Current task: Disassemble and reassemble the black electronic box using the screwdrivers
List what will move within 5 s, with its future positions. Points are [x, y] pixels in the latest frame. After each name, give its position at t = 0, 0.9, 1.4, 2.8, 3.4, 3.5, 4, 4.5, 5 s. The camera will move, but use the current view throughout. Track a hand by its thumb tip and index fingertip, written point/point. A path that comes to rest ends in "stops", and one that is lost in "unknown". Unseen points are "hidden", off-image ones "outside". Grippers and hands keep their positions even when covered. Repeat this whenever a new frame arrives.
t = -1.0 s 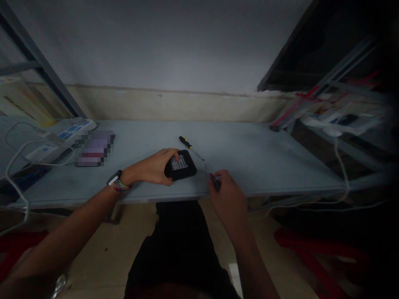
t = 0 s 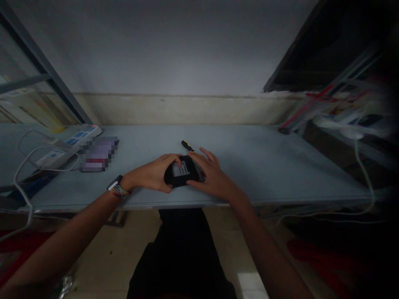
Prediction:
black box cover with white label: [181, 170] [181, 168] [180, 166] [173, 137] [156, 149] [156, 149] [154, 150] [162, 140] [173, 142]
black box base with green circuit board: [181, 178] [180, 181] [180, 179] [179, 169] stops
left hand: [169, 188]/[180, 168] [168, 184]/[178, 167] [170, 178]/[181, 166] [161, 128]/[164, 134] [139, 150]/[146, 147] [137, 152]/[146, 150] [131, 157]/[138, 152] [145, 148]/[148, 142] [165, 144]/[166, 141]
right hand: [188, 181]/[186, 154] [186, 184]/[182, 155] [189, 176]/[184, 159] [177, 127]/[178, 128] [154, 146]/[154, 145] [154, 147]/[154, 146] [154, 146]/[149, 144] [166, 136]/[164, 133] [181, 136]/[178, 134]

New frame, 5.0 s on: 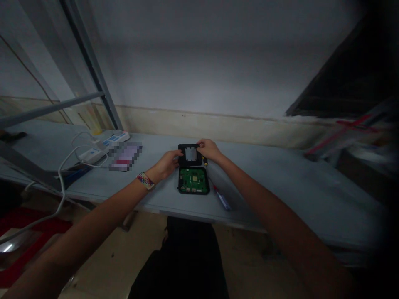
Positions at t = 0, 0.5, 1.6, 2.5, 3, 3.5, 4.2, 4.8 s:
black and yellow screwdriver: [206, 162] [206, 162] [211, 157] [213, 158] [215, 157] [218, 154] hidden hidden
left hand: [184, 155]/[185, 153] [186, 163]/[189, 160] [197, 196]/[197, 171] unknown
right hand: [198, 149]/[195, 147] [206, 152]/[209, 148] [210, 157]/[209, 151] [210, 156]/[213, 151] [212, 155]/[213, 151] [217, 153]/[217, 149] [209, 158]/[204, 154] [209, 158]/[204, 154]

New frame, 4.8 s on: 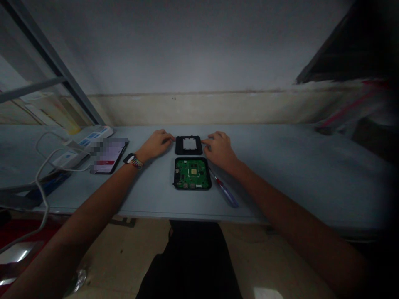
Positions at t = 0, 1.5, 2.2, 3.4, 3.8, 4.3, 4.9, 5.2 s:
black box cover with white label: [189, 145] [187, 139] [196, 141] [189, 173] stops
left hand: [171, 140]/[175, 141] [178, 142]/[178, 132] [187, 137]/[183, 134] [159, 130]/[159, 126] stops
right hand: [207, 146]/[201, 141] [205, 147]/[199, 137] [211, 126]/[195, 133] [191, 189]/[177, 166] [192, 190]/[179, 167] [191, 190]/[179, 167] [192, 190]/[180, 167] [185, 178]/[178, 159]

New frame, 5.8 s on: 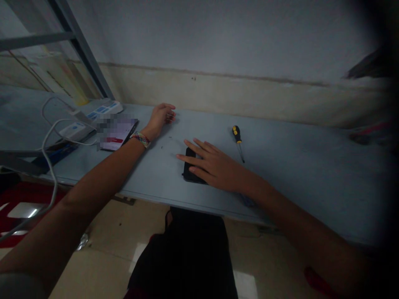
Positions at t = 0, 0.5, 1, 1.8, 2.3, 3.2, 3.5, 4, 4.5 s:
black box cover with white label: [195, 167] [193, 168] [204, 165] stops
black and yellow screwdriver: [238, 139] [238, 139] [238, 139] [238, 139] [239, 131] [236, 126] [240, 116] [189, 130] [195, 128]
right hand: [191, 169]/[177, 157] [190, 169]/[178, 158] [216, 135]/[200, 121] [203, 149]/[196, 133] [231, 131]/[236, 125] [241, 115]/[242, 115] [247, 108]/[249, 111] [193, 125]/[203, 124] [198, 123]/[209, 122]

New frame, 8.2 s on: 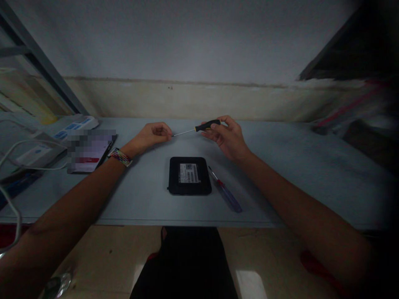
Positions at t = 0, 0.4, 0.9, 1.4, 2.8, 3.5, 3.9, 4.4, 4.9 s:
black and yellow screwdriver: [202, 127] [202, 127] [201, 127] [201, 128] [205, 123] [191, 126] [189, 129] [186, 133] [188, 135]
left hand: [172, 139]/[170, 136] [172, 139]/[170, 136] [172, 139]/[170, 136] [171, 139]/[170, 136] [166, 133]/[171, 134] [181, 155]/[184, 149] [180, 159]/[184, 152] stops
right hand: [209, 125]/[217, 123] [209, 123]/[217, 123] [209, 123]/[217, 123] [209, 123]/[217, 124] [212, 120]/[220, 119] [191, 122]/[189, 102] [189, 125]/[188, 106] [185, 132]/[186, 115] [179, 132]/[194, 120]

